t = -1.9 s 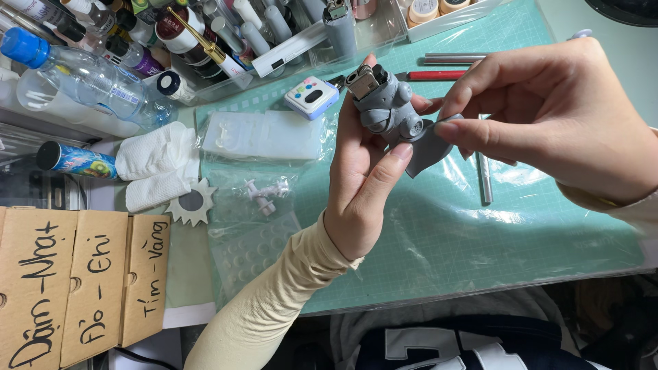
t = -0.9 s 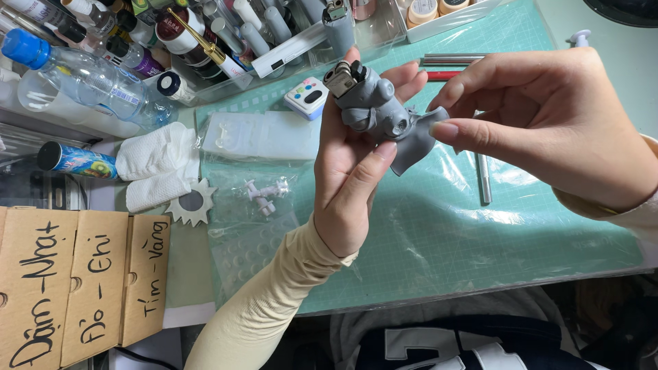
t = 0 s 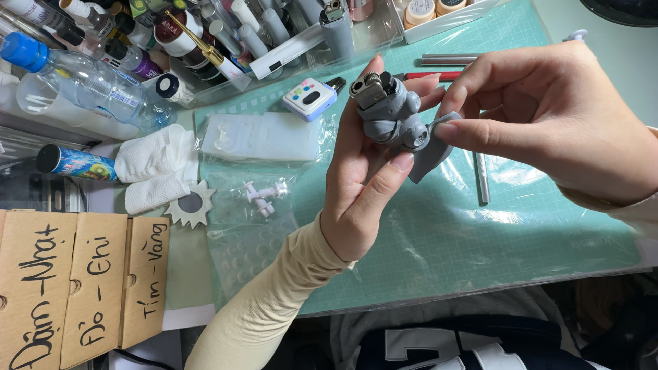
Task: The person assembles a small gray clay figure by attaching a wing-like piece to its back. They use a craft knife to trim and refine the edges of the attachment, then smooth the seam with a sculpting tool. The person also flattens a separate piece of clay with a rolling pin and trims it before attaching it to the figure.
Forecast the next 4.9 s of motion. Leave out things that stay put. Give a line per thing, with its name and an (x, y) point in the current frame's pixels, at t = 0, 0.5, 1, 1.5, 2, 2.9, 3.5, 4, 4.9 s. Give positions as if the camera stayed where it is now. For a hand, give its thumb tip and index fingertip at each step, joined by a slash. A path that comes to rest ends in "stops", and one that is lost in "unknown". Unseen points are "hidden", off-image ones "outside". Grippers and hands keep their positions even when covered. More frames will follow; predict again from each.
gray clay figure sculpted on a lighter: (390, 113) (384, 111) (377, 104) (389, 112) (355, 103) (355, 102) (349, 103) (368, 114) (343, 103)
wing-shaped gray clay piece: (432, 151) (423, 157) (418, 151) (428, 158) (404, 133) (402, 140) (399, 134) (412, 141) (389, 126)
left hand: (402, 155)/(373, 71) (395, 154)/(376, 65) (389, 147)/(369, 64) (400, 158)/(378, 67) (375, 141)/(340, 63) (374, 144)/(336, 58) (370, 146)/(336, 60) (385, 157)/(356, 72) (378, 132)/(341, 62)
right hand: (451, 136)/(448, 126) (451, 138)/(445, 124) (440, 133)/(445, 113) (444, 134)/(447, 120) (447, 157)/(468, 79) (438, 175)/(473, 73) (442, 179)/(463, 93) (433, 198)/(435, 137) (526, 82)/(509, 61)

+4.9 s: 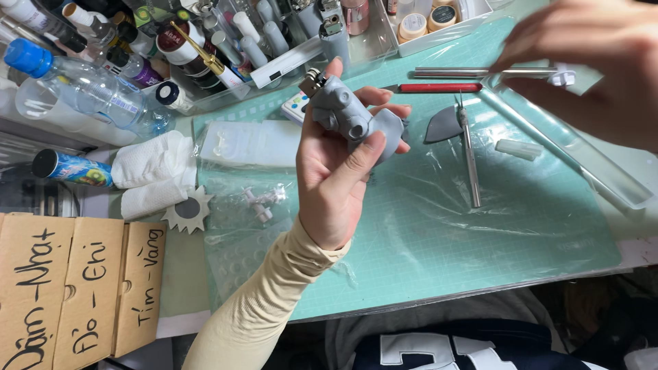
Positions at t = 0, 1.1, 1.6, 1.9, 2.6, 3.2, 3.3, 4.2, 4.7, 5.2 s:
gray clay figure sculpted on a lighter: (342, 110) (390, 130) (400, 142) stops
wing-shaped gray clay piece: (387, 132) (422, 157) (433, 168) (434, 168) (435, 169) (435, 169) (435, 169) (436, 170) (434, 175) (432, 174)
silver craft knife: (469, 156) (557, 177) (512, 202) (508, 211) (505, 209) (492, 206) (491, 205) (498, 206) stops
left hand: (377, 137)/(341, 71) (439, 183)/(369, 101) (453, 195)/(385, 118) (455, 195)/(385, 122) (455, 197)/(388, 120) (454, 195)/(389, 116) (454, 195)/(386, 113) (452, 196)/(378, 94) (449, 201)/(383, 95) (451, 204)/(382, 96)
right hand: (512, 92)/(497, 72) (527, 207)/(496, 180) (539, 234)/(510, 200) (539, 230)/(512, 201) (538, 218)/(514, 200) (526, 220)/(496, 204) (519, 226)/(489, 206) (533, 227)/(506, 210) (519, 229)/(493, 211) (526, 243)/(500, 221)

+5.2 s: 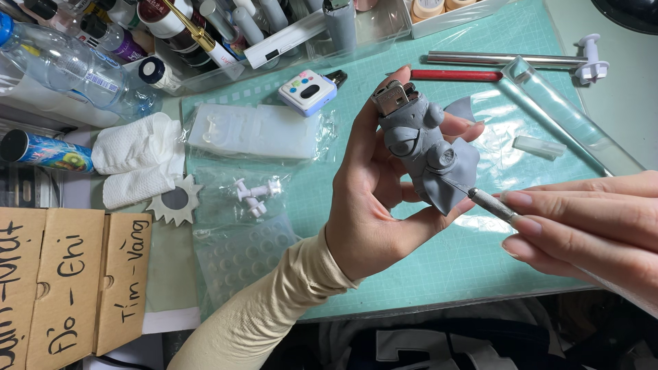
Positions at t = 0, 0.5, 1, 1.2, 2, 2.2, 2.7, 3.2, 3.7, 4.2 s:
gray clay figure sculpted on a lighter: (418, 142) (421, 143) (426, 143) (429, 144) (444, 161) (445, 166) (451, 184) (452, 192) (456, 208) (459, 221)
wing-shaped gray clay piece: (450, 180) (449, 183) (448, 187) (449, 189) (450, 211) (449, 216) (448, 238) (445, 248) (442, 265) (440, 276)
silver craft knife: (513, 217) (516, 214) (520, 210) (521, 209) (531, 212) (534, 215) (541, 228) (547, 237) (549, 247) (555, 256)
left hand: (468, 213)/(398, 86) (464, 213)/(404, 88) (464, 220)/(417, 86) (463, 225)/(422, 90) (451, 242)/(454, 108) (447, 250)/(459, 114) (438, 276)/(463, 141) (435, 287)/(470, 151) (432, 298)/(478, 167) (427, 307)/(475, 185)
right hand: (536, 248)/(510, 224) (543, 245)/(516, 224) (548, 262)/(531, 256) (553, 257)/(535, 254) (547, 227)/(536, 230) (560, 241)/(540, 237) (580, 242)/(560, 229) (581, 257)/(572, 235) (591, 256)/(573, 237) (596, 275)/(587, 247)

